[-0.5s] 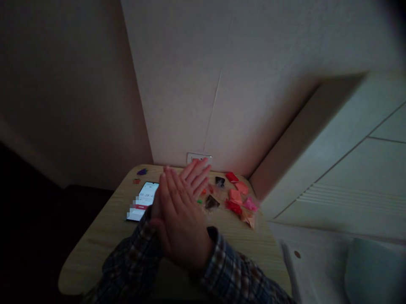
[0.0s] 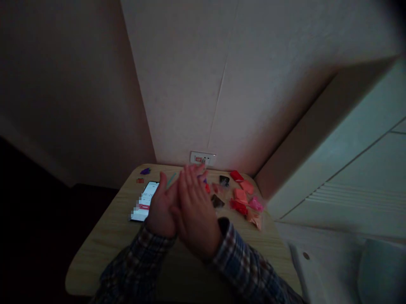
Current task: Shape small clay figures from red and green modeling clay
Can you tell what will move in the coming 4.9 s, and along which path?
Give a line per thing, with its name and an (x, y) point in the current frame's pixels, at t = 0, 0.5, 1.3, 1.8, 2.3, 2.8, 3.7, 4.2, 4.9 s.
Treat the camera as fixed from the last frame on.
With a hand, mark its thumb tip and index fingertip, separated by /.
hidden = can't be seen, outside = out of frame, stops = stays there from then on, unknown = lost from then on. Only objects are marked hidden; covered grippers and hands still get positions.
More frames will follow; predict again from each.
left hand: (177, 170)/(198, 160) (192, 179)/(210, 170) (195, 184)/(203, 177) (194, 195)/(201, 195) (194, 195)/(202, 197) (195, 199)/(204, 200) (194, 196)/(202, 195) stops
right hand: (169, 201)/(175, 169) (182, 200)/(191, 169) (194, 194)/(193, 188) (196, 197)/(193, 190) stops

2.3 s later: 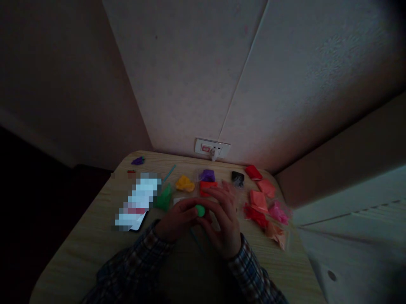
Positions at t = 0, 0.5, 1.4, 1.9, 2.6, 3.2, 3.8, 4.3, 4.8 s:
left hand: (198, 210)/(210, 210) (200, 219)/(212, 217) (198, 212)/(209, 209) (198, 214)/(210, 211) (198, 213)/(207, 208) (198, 207)/(209, 206) (199, 207)/(206, 207) (201, 209)/(205, 207) (199, 208)/(205, 203)

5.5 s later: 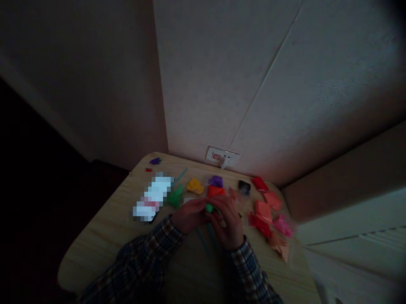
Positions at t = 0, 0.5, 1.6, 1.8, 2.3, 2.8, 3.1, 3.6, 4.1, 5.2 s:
left hand: (207, 203)/(214, 209) (207, 203)/(213, 205) (211, 208)/(216, 203) (209, 205)/(214, 205) (208, 206)/(213, 209) (208, 208)/(214, 206) (206, 204)/(213, 206) (205, 201)/(211, 203) (206, 211)/(214, 212) (207, 211)/(214, 215)

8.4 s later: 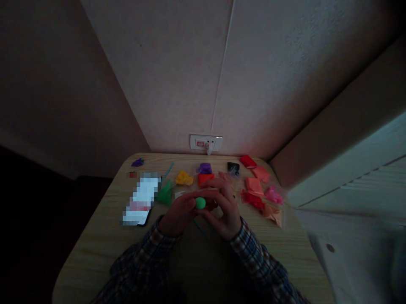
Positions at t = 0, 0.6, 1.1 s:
green clay ball: (200, 203) (199, 202) (191, 200)
left hand: (196, 201)/(208, 198) (196, 202)/(209, 202) (189, 196)/(199, 204)
right hand: (198, 209)/(196, 197) (199, 209)/(195, 196) (211, 205)/(206, 189)

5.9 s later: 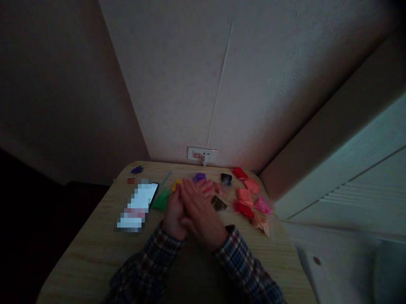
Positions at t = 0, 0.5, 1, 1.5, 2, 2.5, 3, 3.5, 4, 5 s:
green clay ball: hidden hidden (175, 195) (177, 193) (173, 190) (176, 203) (173, 202) (169, 201) (172, 204) (174, 204)
clear bag of white clay: (178, 208) (178, 208) (178, 208) (178, 208) (178, 208) (183, 204) (186, 209) (189, 201) (191, 205) (190, 210)
left hand: (191, 184)/(200, 173) (196, 197)/(202, 183) (179, 186)/(183, 179) (179, 188)/(183, 187) (177, 190)/(179, 187) (185, 204)/(186, 192) (190, 211)/(190, 203) (185, 197)/(184, 197) (189, 198)/(185, 201) (190, 200)/(188, 202)
right hand: (175, 217)/(175, 187) (174, 210)/(176, 182) (205, 202)/(205, 199) (205, 198)/(203, 194) (210, 196)/(211, 199) (203, 202)/(200, 203) (192, 210)/(193, 211) (199, 202)/(198, 204) (203, 198)/(202, 203) (201, 201)/(202, 205)

